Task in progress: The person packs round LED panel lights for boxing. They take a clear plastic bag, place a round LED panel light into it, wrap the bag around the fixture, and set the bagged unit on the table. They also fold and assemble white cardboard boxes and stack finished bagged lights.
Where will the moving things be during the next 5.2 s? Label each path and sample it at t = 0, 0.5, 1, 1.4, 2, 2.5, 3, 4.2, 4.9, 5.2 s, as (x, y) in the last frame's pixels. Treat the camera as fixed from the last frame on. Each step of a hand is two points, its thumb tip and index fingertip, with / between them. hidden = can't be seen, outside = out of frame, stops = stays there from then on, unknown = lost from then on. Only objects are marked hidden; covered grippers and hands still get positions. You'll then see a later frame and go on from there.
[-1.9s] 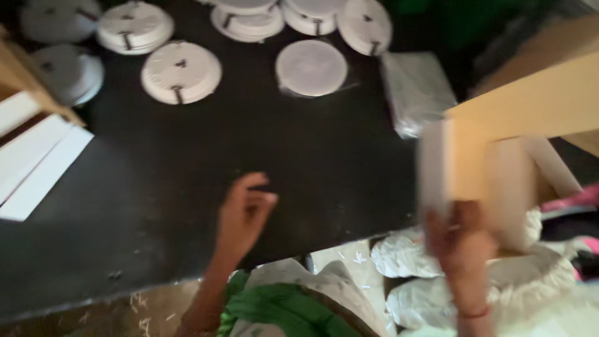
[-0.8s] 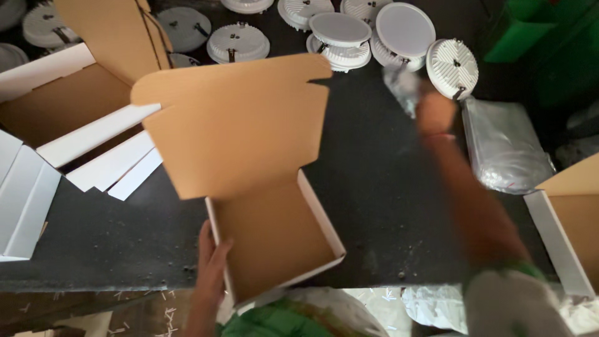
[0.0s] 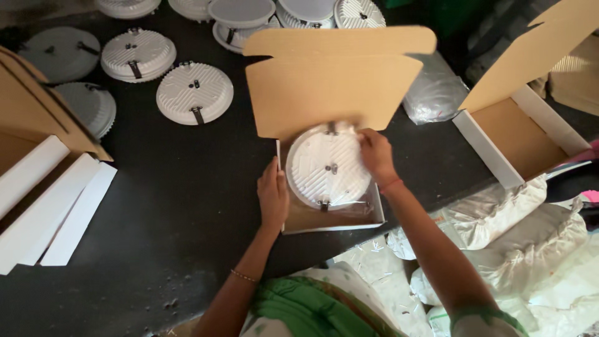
white cardboard box with brown interior: (329, 183) (317, 172) (312, 171) (312, 187) (314, 180) (317, 106) stops
round LED panel light in clear wrap: (328, 168) (311, 184) (311, 184) hidden hidden hidden hidden hidden hidden hidden
left hand: (282, 174)/(276, 160) (256, 117)/(216, 92) (268, 111)/(249, 84) (250, 181)/(266, 181) (277, 231)/(272, 187) (268, 84)/(257, 78) (265, 59)/(260, 57) (270, 75)/(263, 66) (266, 94)/(264, 70) (259, 98)/(260, 72)
right hand: (362, 139)/(360, 135) (378, 107)/(402, 95) (361, 116)/(374, 91) (378, 190)/(366, 180) (365, 226)/(365, 190) (381, 83)/(381, 68) (392, 66)/(390, 71) (389, 89)/(391, 66) (386, 91)/(390, 69) (384, 97)/(391, 77)

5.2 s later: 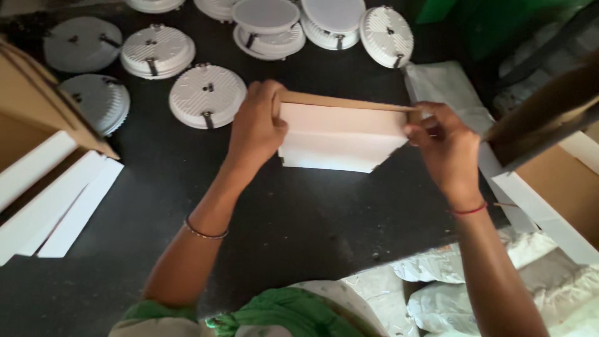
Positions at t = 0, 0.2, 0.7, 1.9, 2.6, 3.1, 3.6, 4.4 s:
white cardboard box with brown interior: (339, 131) (341, 131) (333, 130) (330, 203) outside outside outside hidden
left hand: (278, 115)/(282, 90) (278, 111)/(281, 80) (281, 122)/(280, 116) (290, 238)/(296, 218) outside outside outside (147, 284)/(148, 274)
right hand: (410, 128)/(419, 108) (407, 130)/(416, 109) (402, 137)/(404, 120) (403, 178)/(377, 193) (28, 215)/(25, 190) outside outside (189, 255)/(186, 237)

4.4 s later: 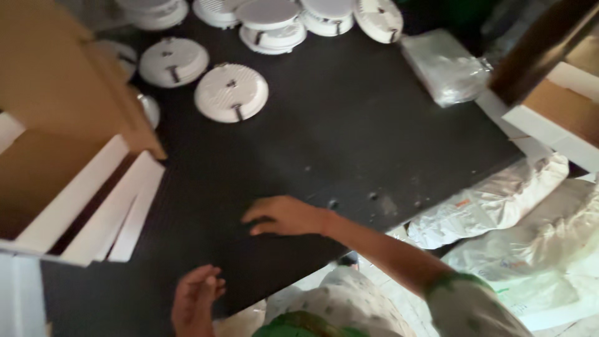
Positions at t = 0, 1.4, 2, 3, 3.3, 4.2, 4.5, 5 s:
clear plastic bag: hidden hidden hidden hidden hidden (444, 71) (449, 71) (463, 91)
left hand: (209, 280)/(207, 271) (341, 201)/(337, 197) (319, 210)/(315, 205) (427, 127)/(431, 105) (424, 134)/(422, 110) (428, 128)/(418, 114) (423, 127)/(413, 111) (415, 126)/(412, 106)
right hand: (255, 236)/(247, 221) (413, 90)/(415, 89) (422, 85)/(422, 83) (432, 100)/(432, 94) (429, 97)/(432, 99) (444, 99)/(443, 100) (456, 105)/(451, 105) (485, 124)/(483, 126)

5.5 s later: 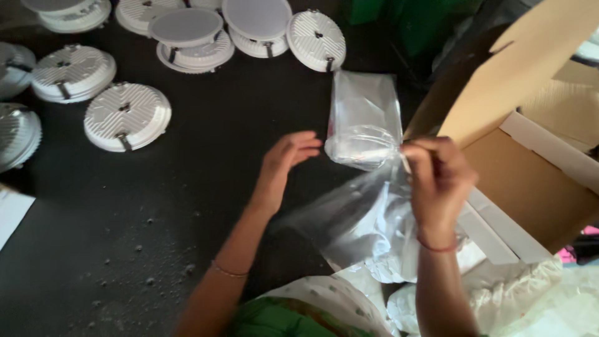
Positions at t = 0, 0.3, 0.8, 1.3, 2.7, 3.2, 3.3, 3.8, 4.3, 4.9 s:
clear plastic bag: (356, 215) (309, 216) (208, 246) (8, 260) (153, 230) (116, 291) (96, 314) outside (70, 246) (85, 256)
clear plastic bag: (365, 220) (329, 206) (240, 190) (264, 145) (218, 102) stops
left hand: (294, 147)/(310, 138) (306, 176)/(304, 173) (185, 185)/(165, 205) outside (89, 227)/(106, 233) outside/(29, 302) outside/(40, 298) outside (111, 306)/(107, 268) (147, 264)/(148, 247)
right hand: (417, 148)/(411, 153) (334, 136)/(342, 120) (287, 175)/(284, 173) (302, 152)/(307, 142) (181, 183)/(185, 188) (179, 224)/(175, 225) (167, 223)/(161, 223) outside (142, 209)/(140, 204) (147, 147)/(129, 130)

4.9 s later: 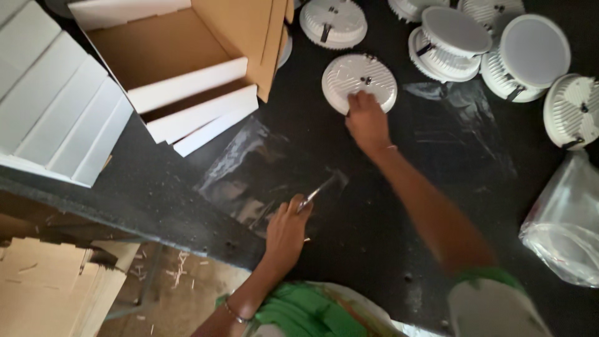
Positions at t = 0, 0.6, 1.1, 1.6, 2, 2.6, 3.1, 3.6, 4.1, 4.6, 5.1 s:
round white LED panel light: (359, 84) (377, 217) (326, 216) (315, 218) (335, 210) (324, 206) (313, 216) (368, 219) (355, 259) (354, 266) (356, 269)
clear plastic bag: (265, 178) (271, 177) (268, 181) (274, 202) (297, 187) (326, 209) (318, 209) (386, 191) (350, 228) (355, 247) (355, 254)
left hand: (302, 216)/(308, 202) (304, 226)/(311, 195) (314, 239)/(326, 206) (324, 251)/(340, 210) (347, 253)/(370, 213) (367, 237)/(373, 209) (367, 221)/(361, 214) (346, 152)/(348, 163) (327, 205)/(331, 200) (374, 211)/(371, 200) (373, 240)/(381, 234)
right hand: (348, 117)/(348, 96) (433, 216)/(416, 220) (372, 226)/(359, 220) (362, 230)/(351, 222) (381, 238)/(370, 227) (358, 247)/(356, 232) (359, 252)/(350, 242) (411, 223)/(399, 212) (400, 226)/(370, 218) (371, 233)/(365, 226) (375, 222)/(364, 223)

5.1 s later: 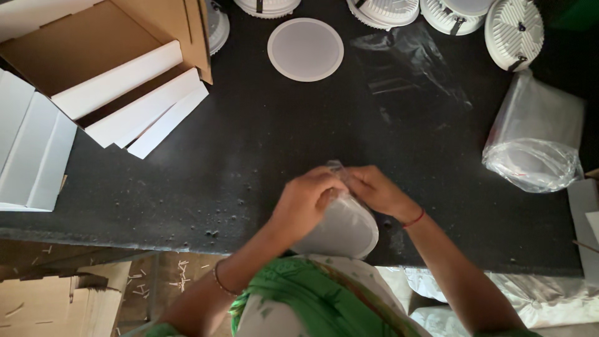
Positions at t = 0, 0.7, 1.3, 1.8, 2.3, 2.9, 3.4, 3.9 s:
round white LED panel light: (335, 227) (334, 225) (349, 220) (332, 182) (426, 112) (447, 105) stops
clear plastic bag: (335, 215) (336, 219) (352, 215) (337, 186) (425, 115) (448, 108) stops
clear plastic bag: (407, 67) (407, 67) (407, 67) (405, 74) (426, 89) (389, 171) (361, 190) (316, 207)
left hand: (340, 193)/(345, 185) (327, 198)/(337, 192) (346, 205)/(340, 183) (302, 155)/(289, 150) (376, 125)/(372, 113) (345, 158)/(355, 129) (317, 159)/(322, 158) (266, 144)/(270, 175)
right hand: (345, 180)/(336, 184) (347, 180)/(337, 184) (354, 188)/(341, 186) (416, 107)/(414, 108) (449, 77)/(447, 81) (361, 175)/(359, 146) (378, 151)/(373, 151) (354, 172)/(350, 174)

